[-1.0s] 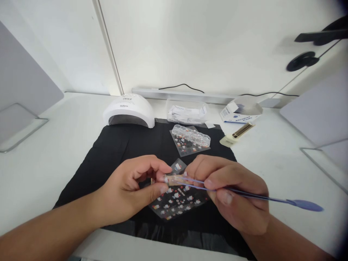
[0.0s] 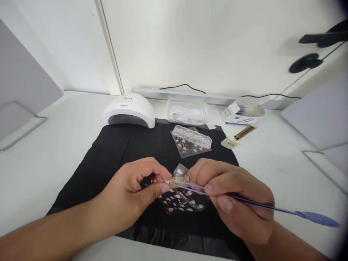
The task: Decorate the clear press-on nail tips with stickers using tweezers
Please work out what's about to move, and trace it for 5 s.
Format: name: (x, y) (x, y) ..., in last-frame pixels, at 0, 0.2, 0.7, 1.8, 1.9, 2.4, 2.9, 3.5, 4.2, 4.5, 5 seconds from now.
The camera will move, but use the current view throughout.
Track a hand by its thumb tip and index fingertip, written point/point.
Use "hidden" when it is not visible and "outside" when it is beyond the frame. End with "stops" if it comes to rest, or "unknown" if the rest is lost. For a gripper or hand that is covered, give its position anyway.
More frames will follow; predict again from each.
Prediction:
purple tweezers: (250, 202) (247, 200) (247, 202) (244, 201) (245, 201) (245, 201) (242, 196) (232, 183) (226, 183) (228, 180) (229, 177)
clear sticker sheet: (181, 194) (180, 194) (177, 192) (175, 195) (174, 203) (174, 201) (164, 182) (139, 150) stops
small white cartoon sticker: hidden hidden hidden hidden hidden (168, 189) (166, 192) (169, 189) (167, 187) (165, 182) (168, 177)
left hand: (168, 183)/(170, 186) (166, 182)/(169, 186) (165, 183)/(171, 189) (168, 188)/(172, 190) (167, 188)/(173, 191) (168, 196)/(173, 189) (154, 168)/(158, 169) (156, 169)/(158, 170) (165, 183)/(161, 190) (163, 177)/(161, 183) (162, 175)/(165, 179)
right hand: (219, 199)/(205, 198) (218, 199)/(204, 198) (220, 202)/(206, 201) (217, 198)/(202, 197) (216, 199)/(202, 197) (216, 200)/(200, 204) (218, 194)/(204, 197) (213, 178)/(203, 183) (209, 180)/(197, 188) (212, 176)/(201, 182) (215, 171)/(204, 176)

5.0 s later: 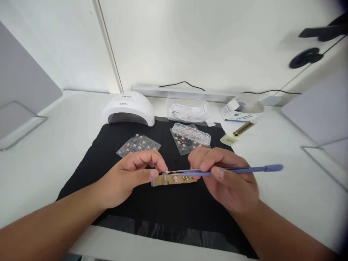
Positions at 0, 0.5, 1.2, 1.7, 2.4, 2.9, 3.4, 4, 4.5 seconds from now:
purple tweezers: (226, 171) (226, 171) (228, 168) (225, 157) (232, 145) stops
small white cartoon sticker: (167, 173) (168, 172) (171, 170) (175, 164) (189, 147) stops
left hand: (161, 171)/(164, 175) (161, 171)/(164, 172) (163, 173)/(167, 171) (163, 174)/(167, 170) (167, 176)/(180, 183) (166, 172)/(176, 180) (170, 179)/(179, 184) (167, 178)/(178, 185) (165, 173)/(178, 172)
right hand: (213, 166)/(202, 171) (212, 166)/(202, 170) (215, 162)/(207, 165) (209, 151)/(207, 153) (218, 139)/(218, 139) stops

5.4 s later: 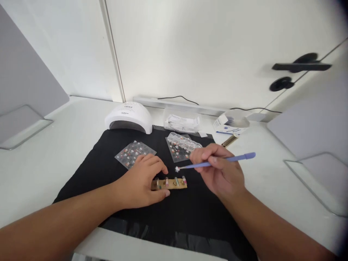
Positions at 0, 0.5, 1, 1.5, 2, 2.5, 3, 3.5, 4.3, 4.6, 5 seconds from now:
purple tweezers: (217, 162) (205, 163) (203, 162) (198, 159) (195, 158) (195, 158) (196, 158) (196, 158) (196, 158) (195, 158) (194, 161)
cardboard strip with nail tips: (167, 184) (169, 180) (169, 179) (169, 179) (169, 179) (169, 179) (169, 179) (169, 178) (169, 178) (169, 177) (168, 179)
small white cartoon sticker: (177, 169) (171, 173) (169, 173) (169, 174) (169, 174) (169, 175) (169, 175) (169, 175) (169, 175) (169, 174) (167, 177)
left hand: (164, 189)/(167, 176) (165, 187)/(168, 180) (165, 186)/(169, 181) (165, 186)/(170, 181) (165, 186)/(170, 181) (165, 186)/(170, 181) (166, 186)/(170, 181) (165, 186)/(171, 176) (164, 186)/(168, 180) (162, 187)/(169, 174) (157, 190)/(158, 180)
right hand: (209, 155)/(205, 158) (195, 161)/(190, 164) (191, 162)/(187, 165) (188, 160)/(185, 163) (186, 160)/(185, 162) (187, 160)/(184, 162) (187, 160)/(184, 163) (186, 161)/(184, 162) (186, 161)/(184, 163) (187, 159)/(185, 161) (185, 162)/(182, 166)

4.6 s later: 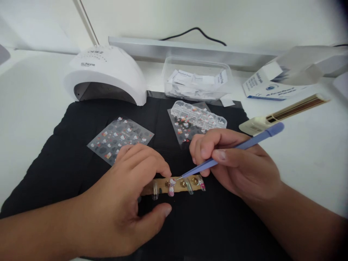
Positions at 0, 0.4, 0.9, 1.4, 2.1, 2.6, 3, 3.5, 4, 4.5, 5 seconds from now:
purple tweezers: (229, 153) (231, 165) (216, 165) (229, 161) (283, 157) (249, 149) (247, 148) stops
cardboard strip with nail tips: (171, 186) (170, 186) (169, 187) (171, 182) (173, 186) (176, 183) (176, 183) (176, 182) (183, 182) (190, 182) (191, 182)
small white cartoon sticker: (172, 183) (167, 193) (155, 191) (165, 186) (212, 198) (199, 188) (196, 185) (193, 183) (191, 183) (192, 181) hidden
left hand: (160, 197)/(171, 180) (151, 199)/(153, 186) (148, 190)/(155, 186) (148, 182)/(162, 175) (165, 201)/(174, 182) (183, 189)/(185, 179) (184, 185)/(185, 183) (181, 185)/(183, 182) (185, 186)/(186, 182) (185, 191)/(178, 196) (187, 193)/(182, 198)
right hand: (209, 152)/(205, 158) (207, 164)/(199, 172) (200, 162)/(193, 168) (212, 156)/(204, 162) (253, 150)/(247, 157) (226, 149)/(224, 154) (224, 150)/(222, 155) (222, 150)/(218, 155) (220, 151)/(217, 157) stops

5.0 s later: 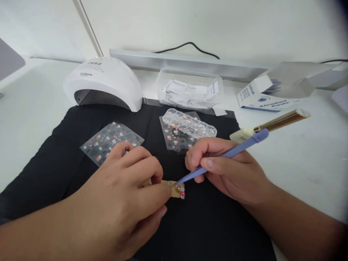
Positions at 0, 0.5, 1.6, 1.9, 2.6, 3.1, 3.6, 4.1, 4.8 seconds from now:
purple tweezers: (220, 159) (223, 156) (242, 149) (246, 148) (257, 150) (254, 149) stops
cardboard strip with nail tips: (170, 189) (172, 189) (176, 189) (165, 190) (175, 189) (173, 190) (172, 189) (172, 189) (161, 187)
left hand: (165, 200)/(160, 204) (164, 198)/(166, 202) (165, 185)/(186, 193) (157, 179)/(176, 193) (161, 184)/(181, 194) (162, 182)/(171, 194) (163, 182)/(175, 194) (163, 182)/(178, 192) (175, 195)/(164, 185)
right hand: (196, 161)/(194, 167) (200, 158)/(198, 163) (217, 141)/(220, 147) (221, 140)/(224, 146) (223, 137)/(223, 142) stops

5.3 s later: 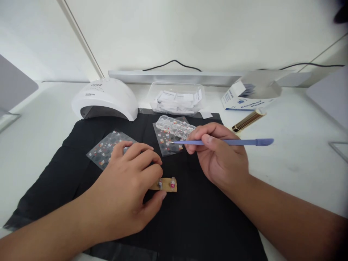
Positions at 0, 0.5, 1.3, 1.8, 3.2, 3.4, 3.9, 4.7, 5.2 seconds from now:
purple tweezers: (220, 142) (219, 143) (217, 144) (224, 147) (227, 140) (230, 140) (230, 161) (218, 176) hidden
clear sticker sheet: (171, 140) (171, 140) (171, 140) (171, 140) (171, 140) (178, 147) (171, 141) (146, 115) (46, 122)
cardboard strip with nail tips: (156, 184) (147, 183) stops
left hand: (162, 184)/(159, 184) (148, 171)/(152, 158) (53, 165)/(74, 151) (142, 132)/(144, 126) (163, 135)/(164, 123) (162, 129)/(164, 120) (160, 125)/(160, 117) (139, 101)/(139, 101) outside/(23, 80)
right hand: (198, 136)/(197, 140) (196, 137)/(194, 140) (194, 135)/(191, 139) (201, 132)/(194, 129) (206, 128)/(198, 124) (211, 128)/(200, 125) (204, 145)/(193, 146) (194, 169)/(187, 169) unknown

